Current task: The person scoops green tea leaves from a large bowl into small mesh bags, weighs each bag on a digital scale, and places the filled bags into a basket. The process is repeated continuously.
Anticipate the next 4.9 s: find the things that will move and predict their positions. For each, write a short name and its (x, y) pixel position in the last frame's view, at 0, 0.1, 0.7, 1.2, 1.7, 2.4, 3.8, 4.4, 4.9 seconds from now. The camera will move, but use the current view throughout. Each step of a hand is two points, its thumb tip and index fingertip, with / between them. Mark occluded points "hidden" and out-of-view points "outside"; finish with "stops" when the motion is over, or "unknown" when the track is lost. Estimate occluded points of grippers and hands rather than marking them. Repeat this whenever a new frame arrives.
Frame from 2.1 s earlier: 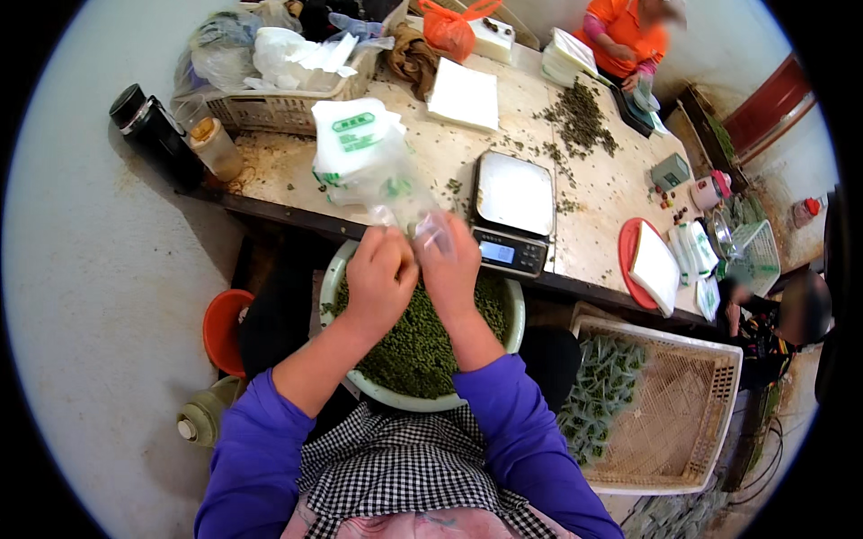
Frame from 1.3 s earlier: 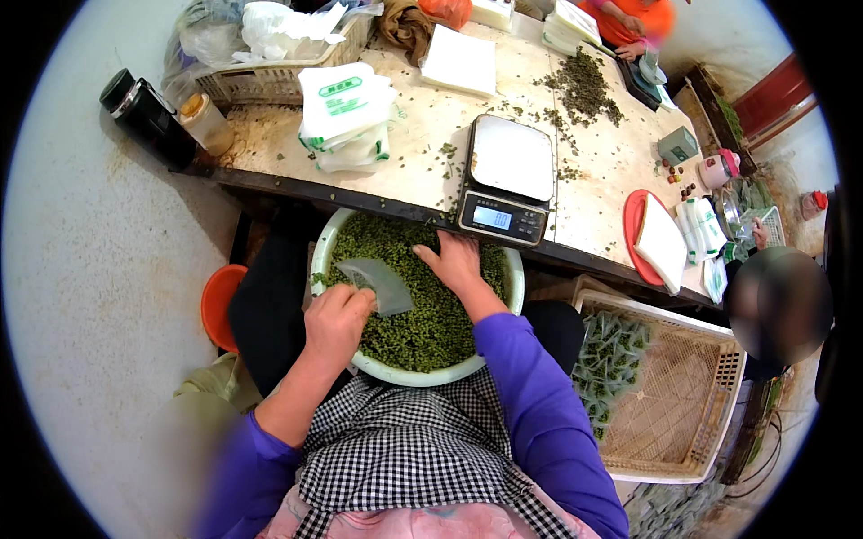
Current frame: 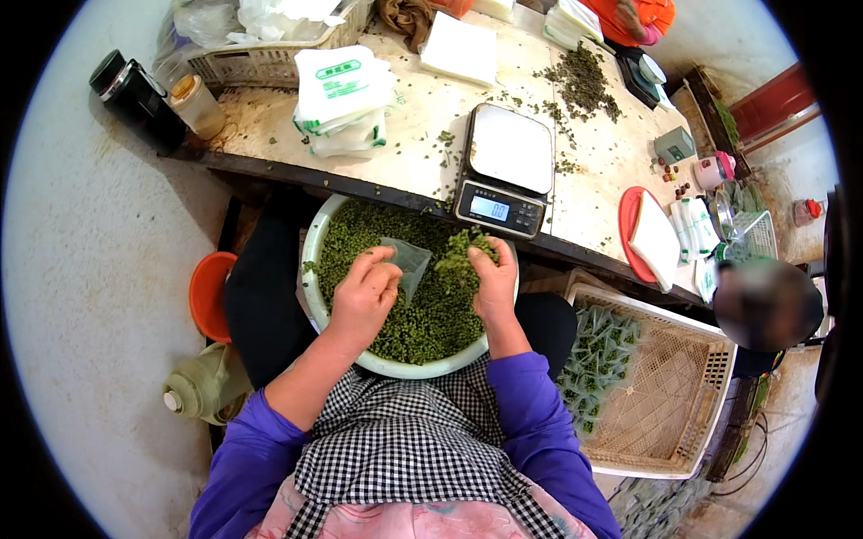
small translucent mesh bag: (407, 263) (421, 267) (429, 258) (423, 272) (427, 275) (426, 271) (441, 276) (435, 282) (521, 162)
handful of green tea leaves: (462, 259) (480, 254) (472, 251) (432, 261) (435, 269) hidden hidden hidden hidden
left hand: (391, 278)/(394, 273) (404, 284)/(407, 276) (413, 292)/(424, 280) (407, 292)/(410, 285) (418, 301)/(418, 297) (417, 303)/(419, 296) (438, 311)/(439, 303) (428, 315)/(421, 314) (381, 264)/(379, 254)
right hand: (470, 251)/(476, 239) (488, 246)/(490, 232) (488, 252)/(503, 219) (449, 267)/(455, 238) (440, 279)/(451, 255) (444, 286)/(457, 252) (452, 291)/(458, 265) (447, 290)/(455, 272) (536, 180)/(540, 173)

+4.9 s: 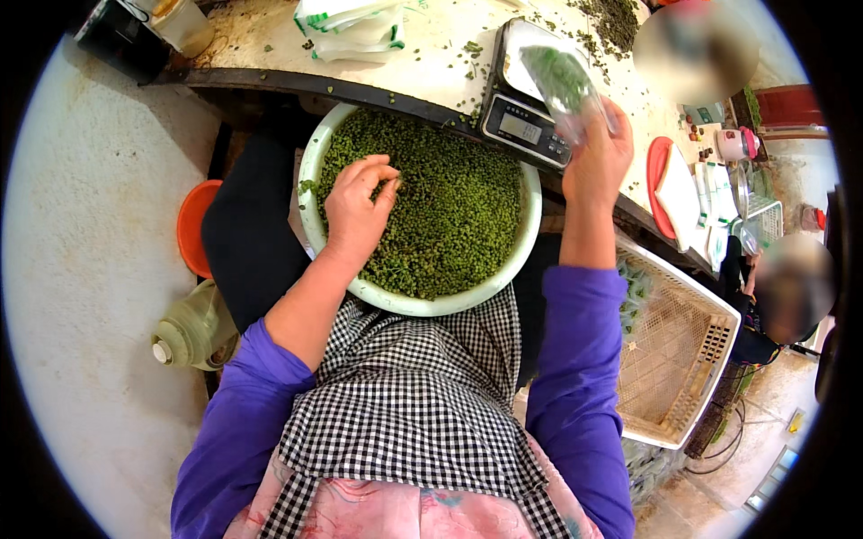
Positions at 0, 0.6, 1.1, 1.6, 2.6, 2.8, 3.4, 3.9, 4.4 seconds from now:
small translucent mesh bag: (560, 84) (539, 69) (539, 69) (537, 69) (455, 252) (449, 257) (586, 293) (613, 329) (645, 279)
left hand: (391, 183)/(388, 173) (386, 185)/(380, 182) (417, 190)/(412, 189) (437, 214)/(434, 196) (427, 265)/(440, 228) (423, 270)/(436, 235) (465, 274)/(490, 242) (440, 257)/(456, 239) (369, 72)/(373, 59)
right hand: (577, 105)/(580, 99) (499, 189)/(496, 182) (449, 211)/(449, 202) (539, 95)/(566, 77) (457, 311)/(466, 271) (445, 305)/(443, 261) (582, 311)/(589, 321) (614, 342)/(611, 344) (631, 280)/(637, 278)

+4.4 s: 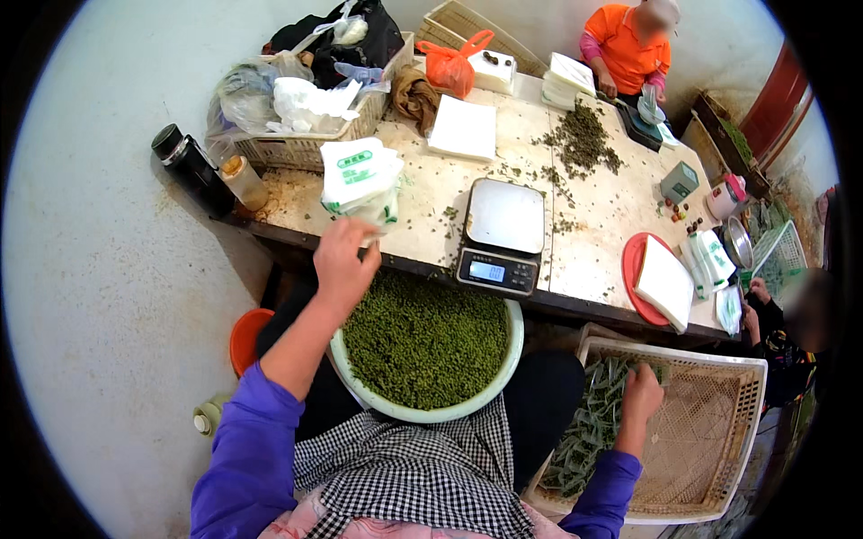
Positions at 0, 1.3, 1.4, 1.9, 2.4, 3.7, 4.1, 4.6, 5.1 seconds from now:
small translucent mesh bag: hidden (401, 332) (400, 344) (354, 333) (362, 317) hidden hidden (417, 322) (420, 323)
handful of green tea leaves: hidden hidden hidden hidden hidden (440, 313) (425, 322) (438, 329) (430, 330)
left hand: (369, 243)/(369, 235) (420, 381)/(423, 378) (415, 392)/(422, 384) (357, 352)/(356, 347) (358, 334)/(356, 330) (418, 355)/(417, 348) (417, 359)/(413, 345) (419, 351)/(417, 350) (414, 349)/(414, 348)
right hand: (633, 375)/(638, 372) (431, 347)/(435, 343) (431, 365)/(434, 360) (420, 311)/(440, 282) (428, 351)/(430, 335) (448, 325)/(472, 288) (430, 327)/(446, 297) (450, 338)/(450, 309) (437, 335)/(441, 321)

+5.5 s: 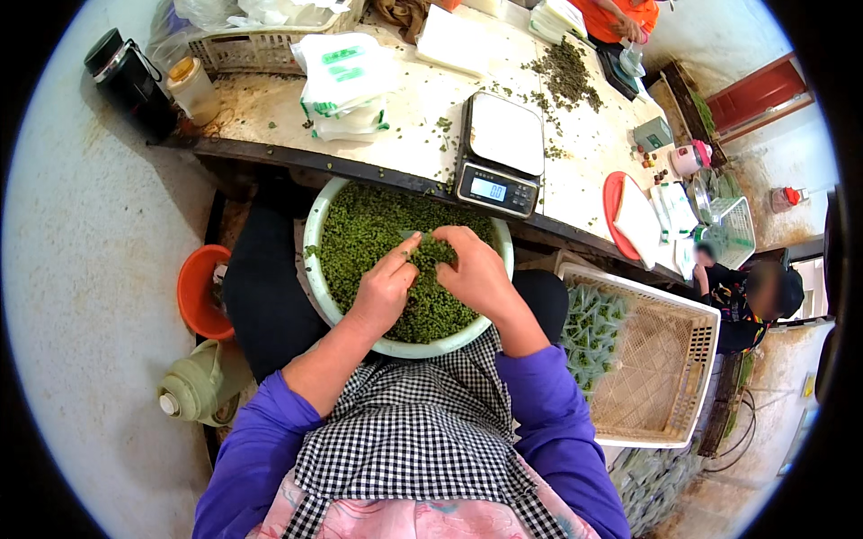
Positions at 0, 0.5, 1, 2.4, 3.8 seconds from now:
small translucent mesh bag: (417, 247) (425, 246) (427, 248) (416, 234) (507, 130)
left hand: (408, 273)/(406, 275) (413, 279)/(416, 277) (410, 279)/(410, 275) (395, 241)/(395, 231) (409, 256)/(409, 254)
right hand: (441, 269)/(440, 235) (438, 261)/(448, 241) (436, 264)/(447, 248) (485, 228)/(485, 219) (520, 169)/(524, 161)

